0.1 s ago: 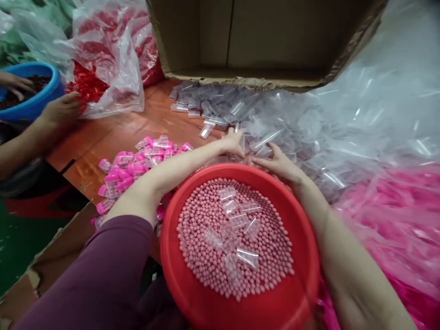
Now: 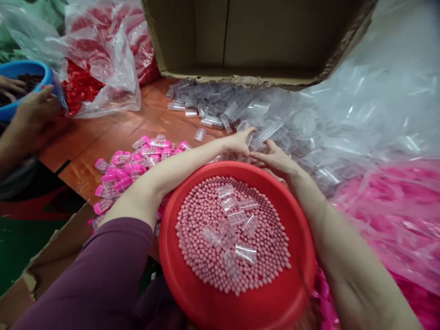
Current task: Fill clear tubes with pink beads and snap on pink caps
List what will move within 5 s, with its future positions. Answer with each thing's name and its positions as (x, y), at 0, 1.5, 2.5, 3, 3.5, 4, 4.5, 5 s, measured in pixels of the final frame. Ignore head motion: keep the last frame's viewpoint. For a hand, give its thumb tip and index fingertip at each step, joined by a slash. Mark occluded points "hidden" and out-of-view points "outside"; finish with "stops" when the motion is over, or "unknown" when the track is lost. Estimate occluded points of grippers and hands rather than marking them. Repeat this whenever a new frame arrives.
bunch of clear tubes: (260, 141) (232, 289) (202, 272) (215, 306) stops
clear plastic tube: hidden hidden hidden (236, 226) (247, 227) (258, 229) (258, 247) hidden
pink cap: hidden hidden hidden hidden hidden hidden (297, 246) (288, 255)
left hand: (247, 159)/(255, 131) (208, 292)/(221, 259) (216, 209)/(234, 195) (209, 224)/(223, 220) (225, 199)/(228, 197) (263, 242)/(272, 233) (259, 251)/(274, 243) unknown
right hand: (245, 154)/(251, 142) (239, 201)/(238, 190) (234, 246)/(213, 232) (241, 231)/(239, 217) (256, 248)/(254, 218) (304, 249)/(295, 232) (309, 260)/(303, 228) (291, 267)/(288, 242)

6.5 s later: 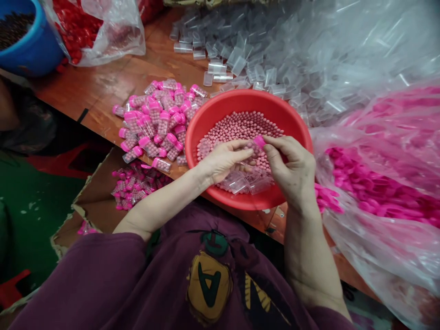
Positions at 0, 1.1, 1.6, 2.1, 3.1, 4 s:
clear plastic tube: (250, 153) (256, 172) (249, 159) hidden hidden hidden
pink cap: (258, 142) (269, 172) (255, 150) hidden hidden hidden
left hand: (259, 150)/(257, 145) (275, 174)/(276, 172) (267, 152)/(260, 153) unknown
right hand: (264, 146)/(255, 140) (290, 141)/(259, 118) (239, 168)/(252, 139) (287, 144)/(295, 128) (257, 162)/(253, 156) (226, 168)/(233, 163)

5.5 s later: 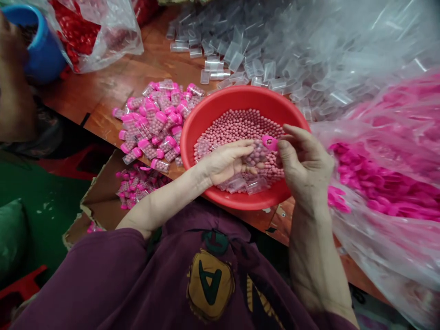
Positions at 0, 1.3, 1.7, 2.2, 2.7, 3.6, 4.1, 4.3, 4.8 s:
clear plastic tube: (256, 153) (247, 153) (246, 157) (244, 156) (245, 151) (254, 166) (256, 175) (252, 171) (250, 174)
pink cap: (269, 142) (255, 143) (254, 148) (262, 147) (254, 145) (267, 167) (269, 179) (266, 172) (262, 174)
left hand: (257, 147)/(263, 145) (249, 145)/(257, 147) (246, 147)/(251, 150) (247, 151)/(251, 145) (262, 147)/(254, 142) (272, 168)/(267, 161) (276, 178)/(272, 174) (279, 172)/(271, 166) (268, 174)/(264, 172)
right hand: (277, 140)/(274, 131) (259, 151)/(252, 144) (259, 151)/(252, 147) (264, 151)/(256, 146) (259, 145)/(251, 143) (311, 114)/(256, 112) (296, 127)/(260, 113) (333, 123)/(274, 116) (286, 126)/(247, 118)

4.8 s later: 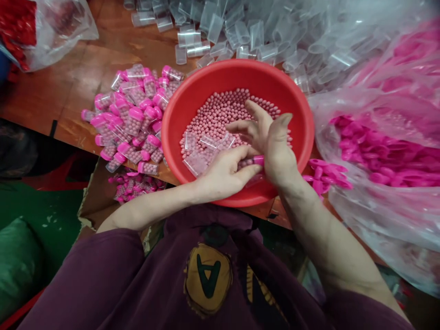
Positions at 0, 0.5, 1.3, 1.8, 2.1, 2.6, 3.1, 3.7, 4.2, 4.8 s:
clear plastic tube: (246, 162) (245, 147) (186, 90) (142, 43) stops
pink cap: (258, 160) (251, 140) (192, 82) (145, 34) stops
clear plastic tube: hidden hidden hidden (231, 133) (249, 124) (256, 127) (263, 131) (240, 143) (231, 149) (227, 152)
pink cap: hidden hidden hidden hidden hidden hidden (330, 148) (252, 127) (240, 140) (238, 140)
left hand: (264, 166)/(260, 164) (262, 135)/(254, 139) (189, 92)/(179, 73) (221, 139)/(229, 136) (234, 140)/(245, 136) (239, 130)/(239, 131) (274, 151)/(277, 132) (248, 143)/(249, 143) (241, 145)/(244, 145) (234, 146)/(238, 148)
right hand: (282, 109)/(234, 101) (259, 131)/(252, 105) (232, 133)/(231, 84) (228, 138)/(225, 135) (241, 129)/(245, 117) (330, 155)/(316, 150) (321, 149)/(327, 148) (257, 138)/(245, 118) (247, 146)/(235, 130) (250, 147)/(235, 138)

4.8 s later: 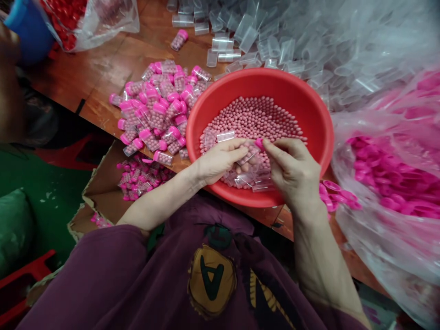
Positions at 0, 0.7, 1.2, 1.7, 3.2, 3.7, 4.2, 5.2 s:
clear plastic tube: (249, 153) (247, 153) (252, 167) hidden (188, 80) hidden hidden hidden
pink cap: (260, 144) (255, 145) (267, 167) (262, 178) (193, 68) hidden hidden hidden
clear plastic tube: hidden hidden hidden hidden hidden (246, 125) (270, 146) (298, 144)
left hand: (257, 148)/(260, 151) (265, 148)/(263, 150) (280, 170)/(264, 171) unknown
right hand: (270, 152)/(257, 141) (263, 153)/(252, 147) (327, 113)/(265, 104) (256, 131)/(237, 118) (239, 123)/(235, 101) unknown

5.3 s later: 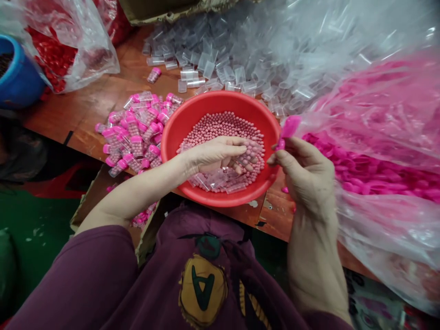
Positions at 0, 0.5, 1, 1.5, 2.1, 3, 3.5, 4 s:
clear plastic tube: (250, 149) (231, 152) (229, 152) (227, 152) (225, 152) (229, 160) (225, 155) (222, 151)
pink cap: (289, 128) (240, 145) (233, 140) (235, 141) (229, 141) (239, 158) (231, 148) (228, 143)
left hand: (252, 149)/(258, 150) (233, 146)/(230, 148) (232, 153)/(232, 149) (226, 145)/(233, 147) (229, 144)/(229, 150) (242, 162)/(240, 163) (236, 148)/(233, 153) (233, 150)/(231, 151)
right hand: (272, 151)/(280, 138) (247, 158)/(239, 141) (241, 150)/(236, 151) (241, 146)/(236, 139) (233, 145)/(231, 141) (259, 119)/(225, 122) (250, 129)/(234, 118) (220, 158)/(221, 134)

